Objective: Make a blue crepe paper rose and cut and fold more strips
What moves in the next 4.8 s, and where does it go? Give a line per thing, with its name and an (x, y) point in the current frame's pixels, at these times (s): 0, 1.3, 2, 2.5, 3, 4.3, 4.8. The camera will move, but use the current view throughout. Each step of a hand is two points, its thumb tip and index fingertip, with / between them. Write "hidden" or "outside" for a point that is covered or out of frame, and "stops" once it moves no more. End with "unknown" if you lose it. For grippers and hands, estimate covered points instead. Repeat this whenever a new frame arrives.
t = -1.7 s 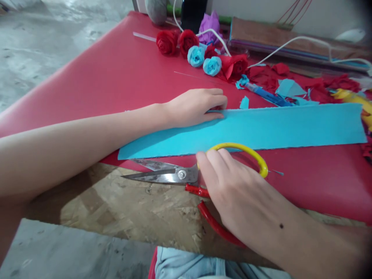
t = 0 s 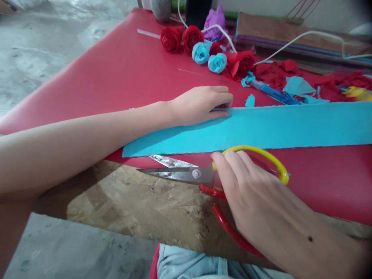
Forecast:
scissors with yellow and red handles: (209, 176) (195, 185) outside (339, 72) outside stops
blue crepe paper strip: (249, 129) (249, 128) (238, 127) (242, 119) (249, 118) (276, 127) (264, 135)
left hand: (227, 115)/(225, 113) (227, 114)/(225, 114) (230, 109)/(222, 113) (229, 103)/(223, 107) (234, 100)/(226, 103) unknown
right hand: (229, 177)/(214, 159) (220, 185)/(201, 166) outside/(368, 65) (315, 84)/(313, 81) (304, 113)/(290, 107) outside outside

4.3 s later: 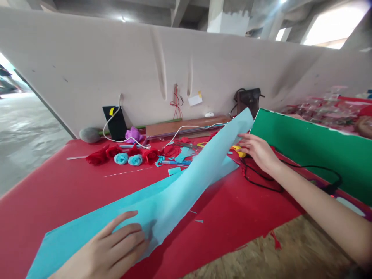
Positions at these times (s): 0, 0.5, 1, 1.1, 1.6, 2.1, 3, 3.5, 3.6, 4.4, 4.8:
blue crepe paper strip: (189, 186) (196, 187) (211, 188) (217, 191) (204, 195) (196, 201) (191, 173) (199, 161) (199, 165) (197, 164) (198, 167)
right hand: (245, 141)/(240, 137) (242, 133)/(244, 135) (247, 132)/(243, 135) (242, 134)/(234, 136) (201, 223)/(184, 219) (190, 231)/(173, 225) (220, 168)/(218, 165) (225, 153)/(223, 149) (224, 156)/(223, 153) (229, 154)/(228, 147) (227, 157)/(229, 156)

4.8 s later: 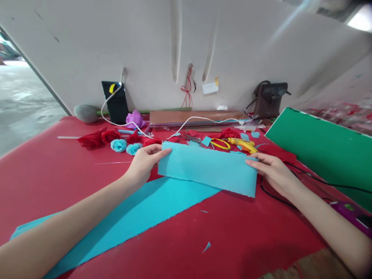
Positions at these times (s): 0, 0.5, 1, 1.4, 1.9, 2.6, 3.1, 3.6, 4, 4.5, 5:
blue crepe paper strip: (208, 168) (209, 169) (209, 168) (210, 168) (201, 162) (193, 170) (188, 176) (170, 218) (172, 248) (164, 245) (197, 254)
left hand: (173, 150)/(170, 151) (171, 149)/(168, 152) (170, 147)/(169, 153) (171, 148)/(169, 152) (166, 141)/(162, 144) (144, 149)/(140, 148) (127, 159)/(123, 161) (116, 175)/(118, 188) (184, 178)/(178, 178) (174, 178)/(166, 181) (177, 187)/(172, 189)
right hand: (246, 162)/(246, 160) (245, 162)/(249, 161) (246, 160)/(250, 160) (245, 161)/(249, 158) (246, 163)/(247, 161) (244, 160)/(243, 158) (241, 161)/(240, 165) (226, 159)/(226, 160) (184, 178)/(185, 176) (200, 183)/(200, 181) (184, 178)/(188, 183)

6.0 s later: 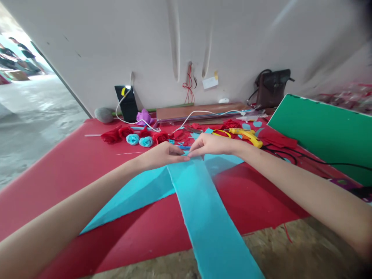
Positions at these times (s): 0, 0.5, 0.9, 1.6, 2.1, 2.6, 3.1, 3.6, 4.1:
blue crepe paper strip: (206, 213) (209, 203) (206, 196) (189, 145) (192, 155) (193, 156) (186, 153) (198, 165) (192, 158)
left hand: (189, 160)/(183, 165) (171, 155)/(172, 162) (189, 182)/(208, 181) (182, 153)/(181, 163) (184, 161)/(171, 175) (181, 161)/(169, 176) (175, 159)/(168, 173) (182, 171)/(182, 176) (178, 154)/(176, 168)
right hand: (189, 158)/(191, 162) (201, 149)/(203, 153) (197, 139)/(196, 143) (209, 136)/(203, 134) (208, 142)/(204, 141) (203, 153)/(197, 155) (203, 147)/(200, 150) (210, 136)/(209, 137) (204, 145)/(196, 144)

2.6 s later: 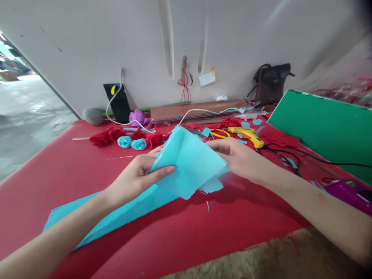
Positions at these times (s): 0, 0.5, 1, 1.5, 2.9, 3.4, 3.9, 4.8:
blue crepe paper strip: (189, 163) (181, 159) (195, 172) (187, 165) (185, 169) (186, 171) (197, 166) (196, 153)
left hand: (175, 168)/(162, 185) (168, 167)/(161, 182) (176, 182)/(177, 186) (172, 161)/(169, 177) (172, 161)/(166, 176) (173, 161)/(165, 178) (172, 161)/(151, 180) (176, 161)/(168, 146)
right hand: (200, 159)/(193, 162) (199, 152)/(197, 155) (208, 138)/(206, 138) (201, 150)/(192, 148) (197, 153)/(193, 153) (198, 150)/(195, 153) (207, 138)/(207, 142) (213, 130)/(210, 133)

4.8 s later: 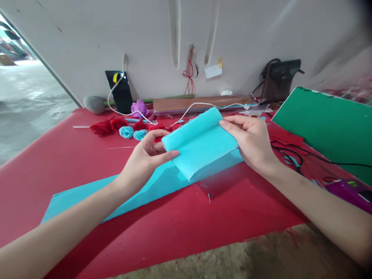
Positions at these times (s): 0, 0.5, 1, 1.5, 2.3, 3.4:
blue crepe paper strip: (201, 145) (202, 140) (203, 180) (201, 220) (203, 223) (199, 187)
left hand: (180, 151)/(173, 137) (174, 144)/(171, 153) (181, 165)/(174, 171) (183, 190)/(182, 195) (187, 193)/(176, 199) (189, 163)/(177, 178)
right hand: (220, 122)/(216, 125) (227, 120)/(222, 121) (208, 130)/(206, 125) (178, 190)/(190, 187) (183, 182)/(193, 186) (187, 147)/(190, 157)

